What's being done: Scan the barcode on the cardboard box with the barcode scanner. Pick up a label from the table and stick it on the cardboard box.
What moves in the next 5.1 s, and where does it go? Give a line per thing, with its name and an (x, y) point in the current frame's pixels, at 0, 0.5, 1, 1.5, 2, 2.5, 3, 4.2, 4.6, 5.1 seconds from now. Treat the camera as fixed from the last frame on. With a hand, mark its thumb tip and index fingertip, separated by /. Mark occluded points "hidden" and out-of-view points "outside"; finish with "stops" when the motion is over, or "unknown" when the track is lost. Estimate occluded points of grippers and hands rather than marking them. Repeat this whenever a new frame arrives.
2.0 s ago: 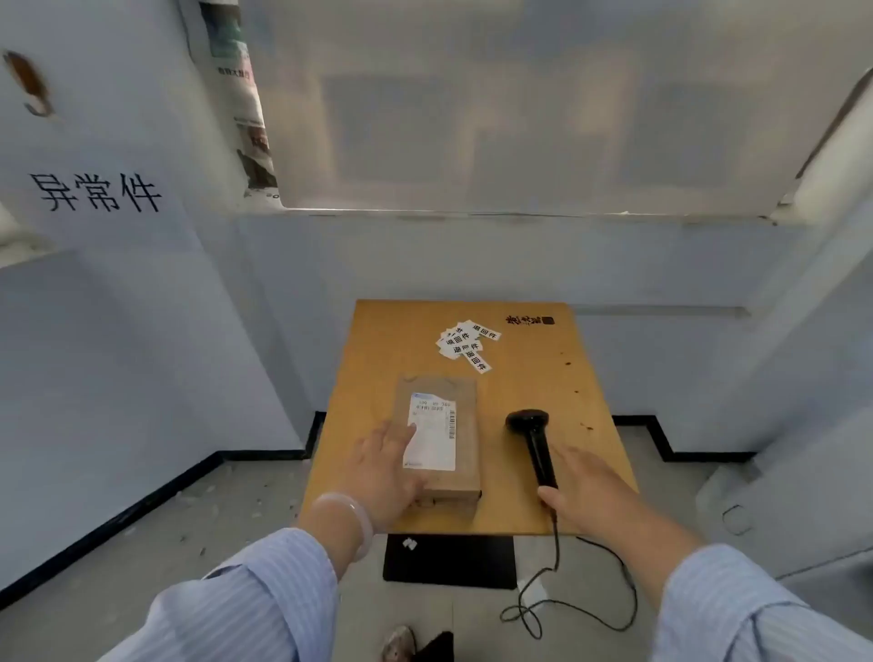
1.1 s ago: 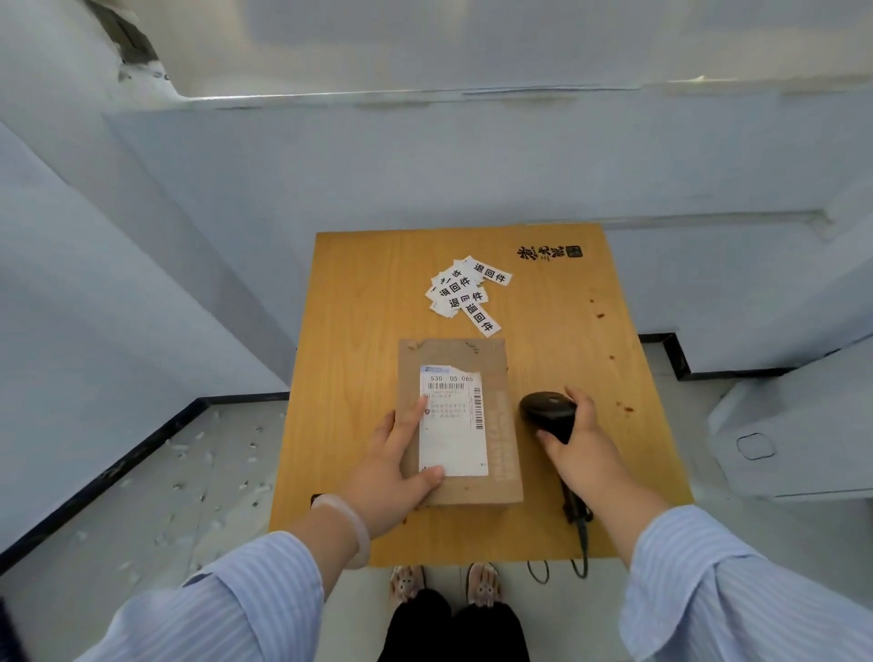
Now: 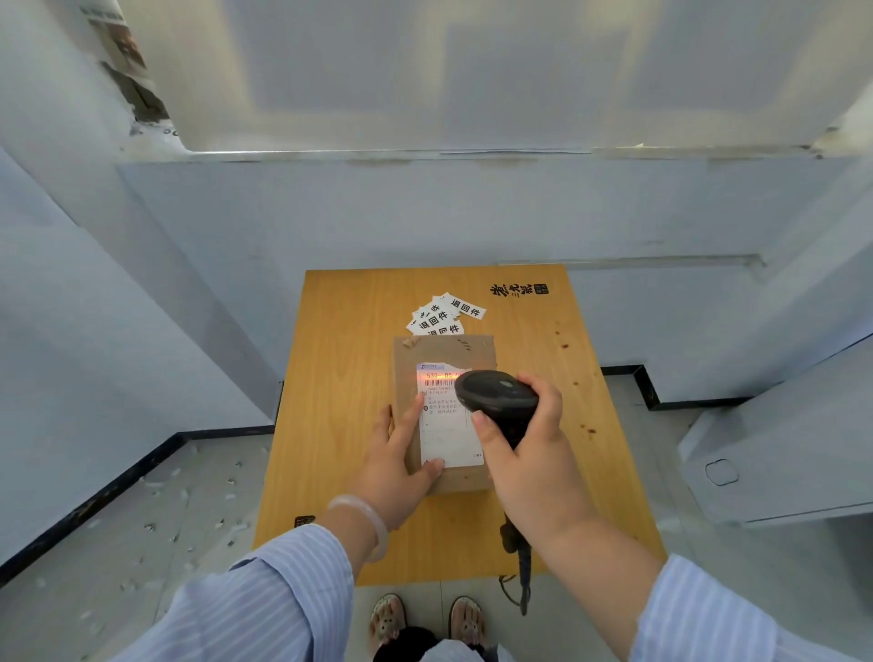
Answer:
brown cardboard box: (449, 412) (445, 411) (441, 444) stops
black barcode scanner: (507, 429) (508, 432) (535, 452) (526, 460) stops
white label with black characters: (458, 349) (458, 349) (458, 349) (458, 349) (455, 344) (445, 356) (447, 358) (437, 297) (456, 268) (471, 284)
left hand: (440, 458)/(419, 391) (437, 455)/(415, 388) (431, 485)/(407, 416) (402, 415)/(369, 374) (409, 335)/(415, 329) (423, 346)/(428, 340) (427, 356)/(431, 344) (419, 295)/(420, 296) (416, 266)/(421, 274) (421, 283)/(434, 290)
right hand: (477, 416)/(514, 375) (478, 419)/(515, 379) (515, 431)/(541, 401) (512, 406)/(543, 385) (457, 353)/(461, 339) (451, 356)/(449, 351) (445, 363)/(443, 352) (449, 288)/(450, 280) (479, 255)/(479, 253) (498, 267)/(495, 263)

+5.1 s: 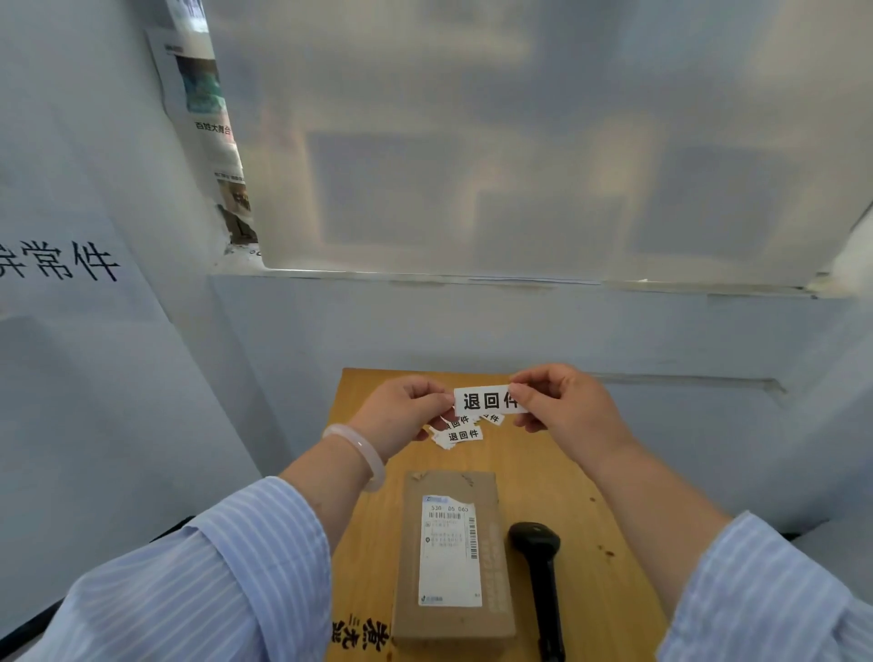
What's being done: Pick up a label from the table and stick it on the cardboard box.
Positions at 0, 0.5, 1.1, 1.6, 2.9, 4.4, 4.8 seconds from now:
white label with black characters: (490, 400) (508, 415) (509, 419) (509, 418) (469, 421) hidden (457, 462)
left hand: (448, 396)/(459, 403) (463, 408)/(472, 413) (464, 412)/(475, 419) (464, 409)/(471, 417) (469, 419)/(467, 428) (449, 457)/(453, 463) (438, 455)/(442, 459)
right hand: (513, 387)/(511, 384) (529, 397)/(527, 392) (531, 401)/(528, 399) (532, 400)/(528, 397) (470, 411)/(470, 419) (450, 459)/(445, 476) (474, 462)/(479, 464)

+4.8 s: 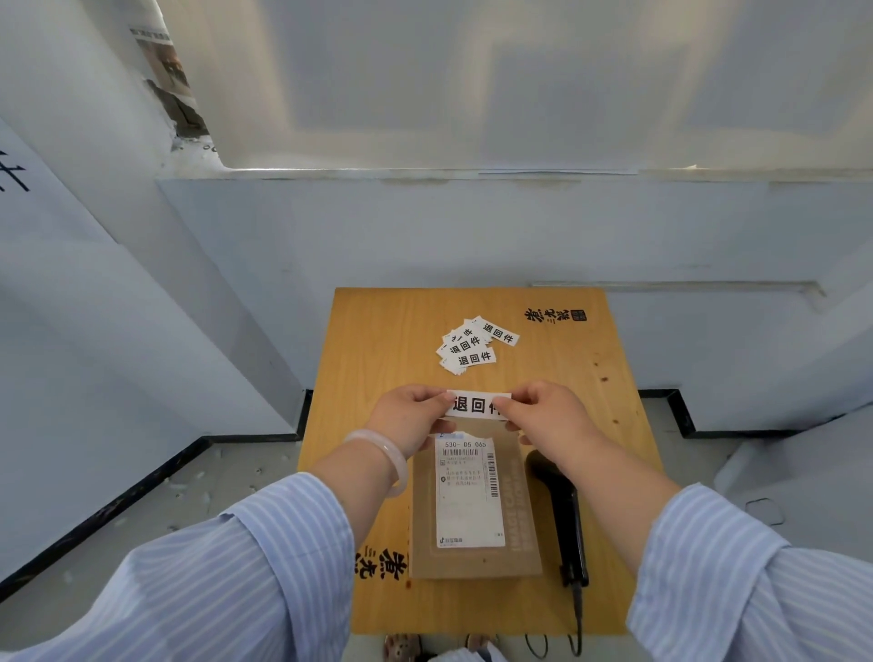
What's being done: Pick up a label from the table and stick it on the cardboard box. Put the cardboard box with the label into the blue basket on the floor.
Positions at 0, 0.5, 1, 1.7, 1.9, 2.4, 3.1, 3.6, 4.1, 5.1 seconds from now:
brown cardboard box: (473, 493) (473, 493) (473, 493) (468, 488) (474, 456) (517, 251) (197, 384) hidden hidden hidden
white label with black characters: (477, 405) (476, 415) (475, 417) (476, 417) (485, 381) (550, 114) (115, 195) hidden hidden hidden
left hand: (452, 392)/(456, 396) (451, 402)/(446, 414) (449, 403)/(434, 401) (466, 522)/(444, 438) (472, 490)/(449, 403) (505, 304)/(469, 163) (211, 450)/(28, 294) unknown
right hand: (493, 398)/(498, 398) (490, 408)/(500, 408) (490, 409)/(518, 413) (472, 514)/(495, 432) (480, 485)/(505, 395) (526, 305)/(593, 158) (240, 448)/(233, 231) unknown

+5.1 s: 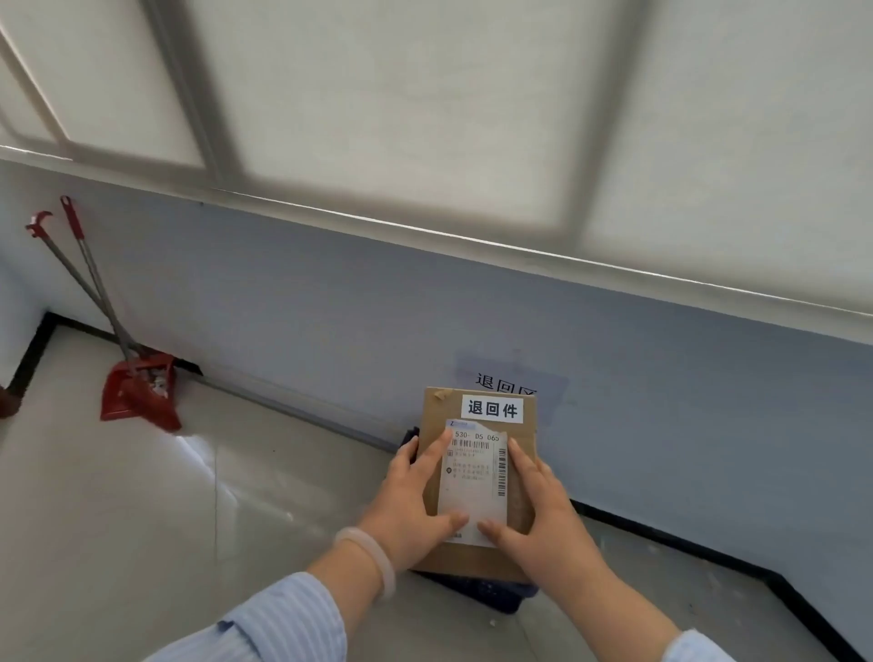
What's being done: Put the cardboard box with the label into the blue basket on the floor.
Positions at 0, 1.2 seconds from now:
brown cardboard box: (476, 482) (459, 502)
white label with black characters: (492, 408) (473, 479)
left hand: (469, 512)/(454, 428) (451, 515)/(455, 480)
right hand: (476, 519)/(513, 432) (456, 517)/(480, 487)

